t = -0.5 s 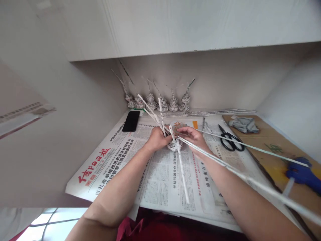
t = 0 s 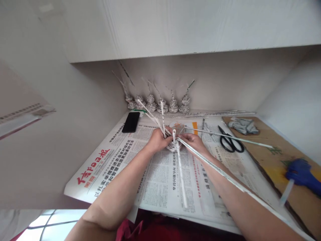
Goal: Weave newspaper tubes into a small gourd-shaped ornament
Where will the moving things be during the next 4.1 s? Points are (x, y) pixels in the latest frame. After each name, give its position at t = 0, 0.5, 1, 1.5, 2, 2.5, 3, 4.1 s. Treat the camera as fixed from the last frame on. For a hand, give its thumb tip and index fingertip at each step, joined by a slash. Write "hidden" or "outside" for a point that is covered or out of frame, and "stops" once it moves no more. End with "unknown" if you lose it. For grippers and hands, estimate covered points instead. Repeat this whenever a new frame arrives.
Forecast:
left hand: (175, 137)/(174, 136) (175, 139)/(174, 138) (176, 137)/(172, 137) (173, 136)/(171, 135) (176, 136)/(171, 135) (173, 136)/(172, 134) (176, 138)/(175, 135) (176, 141)/(177, 142)
right hand: (177, 136)/(178, 138) (177, 135)/(179, 136) (177, 136)/(178, 134) (175, 139)/(177, 134) (178, 136)/(181, 138) (174, 136)/(177, 148) (179, 138)/(178, 138) (182, 130)/(180, 133)

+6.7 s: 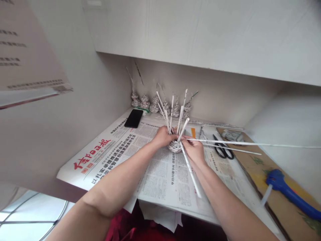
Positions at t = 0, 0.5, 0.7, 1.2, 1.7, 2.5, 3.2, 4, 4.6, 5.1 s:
left hand: (179, 137)/(178, 136) (181, 133)/(178, 135) (182, 143)/(182, 135) (174, 146)/(179, 139) (182, 142)/(180, 139) (180, 140)/(179, 138) (181, 139)/(178, 138) (184, 140)/(180, 139) (180, 139)/(178, 139) (178, 139)/(179, 138)
right hand: (181, 136)/(180, 136) (182, 138)/(181, 139) (182, 139)/(181, 139) (182, 139)/(181, 139) (180, 139)/(180, 140) (181, 140)/(181, 140) (184, 136)/(183, 140) (184, 137)/(181, 139) (184, 137)/(183, 140) (185, 137)/(185, 141)

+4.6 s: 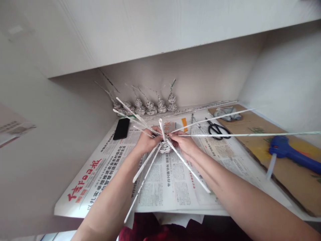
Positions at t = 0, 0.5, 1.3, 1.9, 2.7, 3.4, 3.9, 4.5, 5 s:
left hand: (165, 137)/(164, 137) (165, 137)/(165, 136) (168, 138)/(167, 136) (168, 138)/(168, 133) (164, 136)/(163, 133) (163, 135)/(163, 132) (165, 139)/(166, 136) (167, 142)/(167, 139) (168, 142)/(169, 142)
right hand: (168, 134)/(170, 136) (168, 133)/(171, 137) (168, 133)/(174, 138) (167, 133)/(170, 137) (179, 119)/(180, 121) (165, 136)/(166, 134) (168, 131)/(170, 133) (174, 136)/(172, 135) (171, 133)/(171, 133)

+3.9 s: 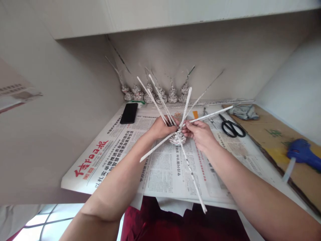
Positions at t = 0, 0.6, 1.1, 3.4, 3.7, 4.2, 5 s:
left hand: (178, 129)/(179, 125) (182, 132)/(181, 129) (183, 132)/(183, 133) (182, 128)/(179, 128) (181, 127)/(177, 127) (180, 127)/(177, 125) (181, 129)/(181, 127)
right hand: (183, 121)/(185, 124) (187, 127)/(187, 126) (185, 123)/(185, 123) stops

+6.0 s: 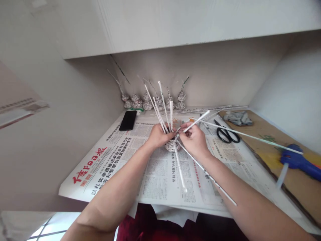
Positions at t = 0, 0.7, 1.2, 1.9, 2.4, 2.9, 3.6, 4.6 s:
left hand: (175, 134)/(176, 131) (175, 134)/(176, 132) (176, 136)/(177, 135) (174, 138)/(177, 138) (176, 138)/(178, 139) (178, 139)/(178, 131) (179, 139)/(177, 136) (177, 136)/(175, 134)
right hand: (179, 131)/(182, 127) (178, 128)/(182, 132) (178, 128)/(182, 135) (178, 128)/(183, 135) (177, 129)/(184, 135) (178, 128)/(180, 137) (177, 132)/(181, 138) (177, 131)/(180, 135)

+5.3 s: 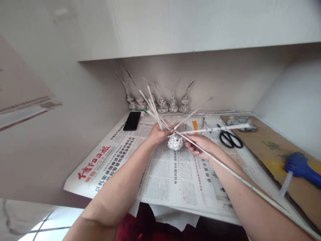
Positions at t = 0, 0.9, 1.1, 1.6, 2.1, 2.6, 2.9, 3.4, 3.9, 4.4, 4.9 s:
woven newspaper gourd with long tube spokes: (175, 141) (175, 144) (176, 146) (177, 147) (178, 146) (179, 148) (179, 149) (178, 147) (178, 149) stops
left hand: (176, 132)/(172, 129) (176, 134)/(176, 129) (178, 135)/(178, 131) (178, 130)/(178, 128) (178, 128)/(177, 130) (176, 148)/(179, 139) (176, 144)/(178, 138) (179, 136)/(177, 132) (174, 137)/(176, 132) (179, 139)/(176, 136) (180, 142)/(180, 138)
right hand: (182, 135)/(184, 140) (182, 136)/(181, 138) (181, 136)/(179, 136) (182, 138)/(180, 138) (181, 137)/(181, 137) (180, 138)/(181, 139) (180, 138)/(180, 138) (180, 138)/(180, 138) (181, 138)/(179, 137) (180, 140)/(177, 139) (181, 141)/(181, 139)

